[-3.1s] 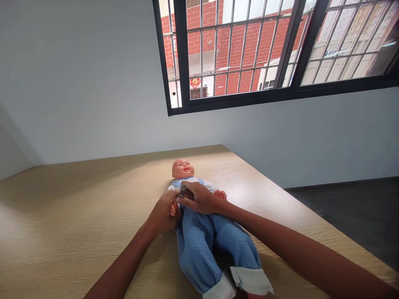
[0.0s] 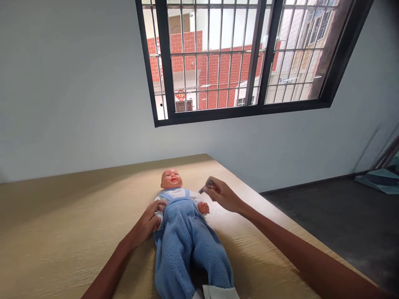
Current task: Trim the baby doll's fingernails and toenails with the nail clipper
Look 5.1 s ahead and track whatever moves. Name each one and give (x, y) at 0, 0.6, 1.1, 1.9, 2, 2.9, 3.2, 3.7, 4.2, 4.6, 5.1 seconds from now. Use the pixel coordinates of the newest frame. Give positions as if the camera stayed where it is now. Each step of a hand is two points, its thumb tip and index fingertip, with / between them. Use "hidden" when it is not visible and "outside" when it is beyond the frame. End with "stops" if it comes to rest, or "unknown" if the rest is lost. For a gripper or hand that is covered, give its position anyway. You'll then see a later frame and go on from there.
metal nail clipper: (207, 185) (206, 200) (207, 203) (209, 209) (208, 210) (217, 196) (218, 193) (214, 207) (208, 213) (210, 213) (207, 214)
baby doll in blue overalls: (182, 223) (184, 225) (186, 228) stops
left hand: (158, 219)/(167, 207) (202, 207)/(205, 206) (201, 205)/(204, 208) (203, 206)/(205, 212) (203, 206)/(206, 212) (204, 206)/(207, 209) (204, 206)/(205, 203) (201, 204)/(199, 201) (204, 205)/(204, 204) (202, 204)/(204, 203) (201, 203)/(203, 206)
right hand: (203, 186)/(209, 191) (206, 210)/(206, 204) (206, 208)/(209, 209) (207, 211)/(210, 210) (206, 211)/(210, 213) (211, 199)/(216, 197) (210, 196)/(214, 196) (209, 209)/(213, 205) (206, 215)/(205, 212) (207, 218)/(208, 212) (203, 219)/(205, 213)

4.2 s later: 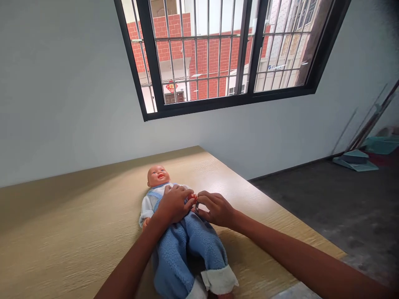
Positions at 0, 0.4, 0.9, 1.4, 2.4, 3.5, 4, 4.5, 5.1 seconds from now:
right hand: (195, 208)/(195, 205) (197, 210)/(198, 205) (192, 212)/(195, 206) (196, 210)/(197, 207) (198, 206)/(200, 202) (196, 203)/(196, 204) (195, 202)/(194, 196) (194, 200)/(194, 201) (195, 206)/(197, 203)

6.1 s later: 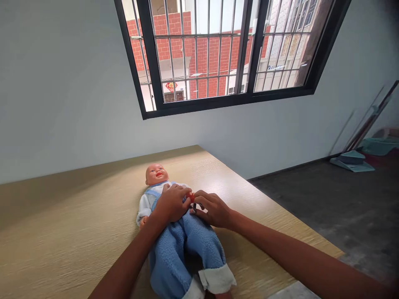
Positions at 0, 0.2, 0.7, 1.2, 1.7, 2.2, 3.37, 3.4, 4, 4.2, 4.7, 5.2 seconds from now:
metal nail clipper: (195, 206) (195, 206) (200, 205) (202, 203) (204, 205) (200, 209) (211, 264) (211, 264) (212, 269) (211, 268) (209, 265) (207, 260)
baby doll in blue overalls: (176, 223) (176, 223) (177, 223) (177, 223) (176, 220) (170, 209) (167, 198) stops
left hand: (191, 196)/(191, 198) (191, 196)/(191, 198) (191, 198)/(191, 197) (189, 195)/(190, 185) (179, 210)/(176, 191) (170, 197)/(172, 183) (195, 254)/(193, 257) stops
right hand: (193, 209)/(193, 206) (193, 209)/(194, 206) (195, 209)/(196, 205) (197, 208)/(198, 203) (198, 209)/(200, 204) (195, 214)/(197, 208) (216, 266)/(215, 257) (217, 269)/(215, 256) (201, 267)/(223, 260) (210, 272)/(223, 264) (206, 268)/(219, 254) (208, 288)/(208, 253)

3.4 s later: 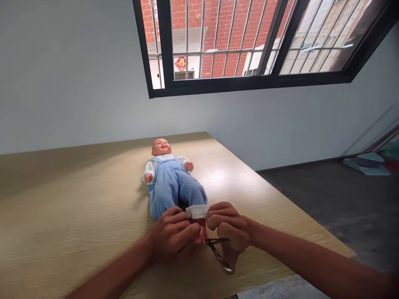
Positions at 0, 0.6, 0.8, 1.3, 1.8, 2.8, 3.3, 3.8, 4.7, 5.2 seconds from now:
metal nail clipper: (218, 252) (216, 254) (215, 254) (214, 251) (212, 246) (208, 246) (204, 266) (202, 263) (199, 229) (184, 228)
left hand: (198, 237)/(196, 239) (197, 236)/(197, 240) (198, 236)/(197, 240) (196, 235)/(198, 240) (197, 235)/(198, 240) (200, 238)/(196, 239) (196, 235)/(196, 239) (197, 236)/(195, 238) (188, 236)/(183, 237) (185, 235)/(177, 218)
right hand: (226, 258)/(221, 243) (205, 251)/(228, 247) (216, 259)/(227, 251) (213, 255)/(225, 242) (212, 273)/(213, 239) (203, 259)/(209, 240) (207, 256)/(221, 263) (195, 269)/(213, 264) (190, 239)/(201, 235) (178, 242)/(190, 230)

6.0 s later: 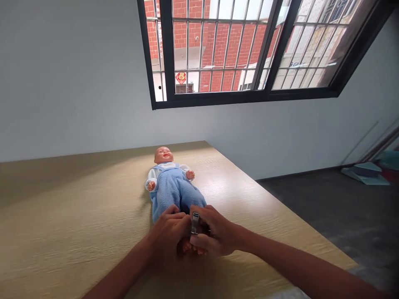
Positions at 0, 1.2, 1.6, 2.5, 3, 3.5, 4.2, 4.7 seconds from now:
metal nail clipper: (195, 223) (197, 269) (195, 270) (194, 266) (194, 273) (193, 273) (191, 275) (189, 264)
left hand: (190, 251)/(190, 239) (189, 251)/(183, 234) stops
right hand: (190, 242)/(197, 230) (200, 262)/(195, 263) (198, 270)/(196, 263) (198, 270)/(201, 268) (199, 269)/(202, 269) (197, 272)/(199, 269) (196, 266)/(196, 269) (195, 271)/(194, 267)

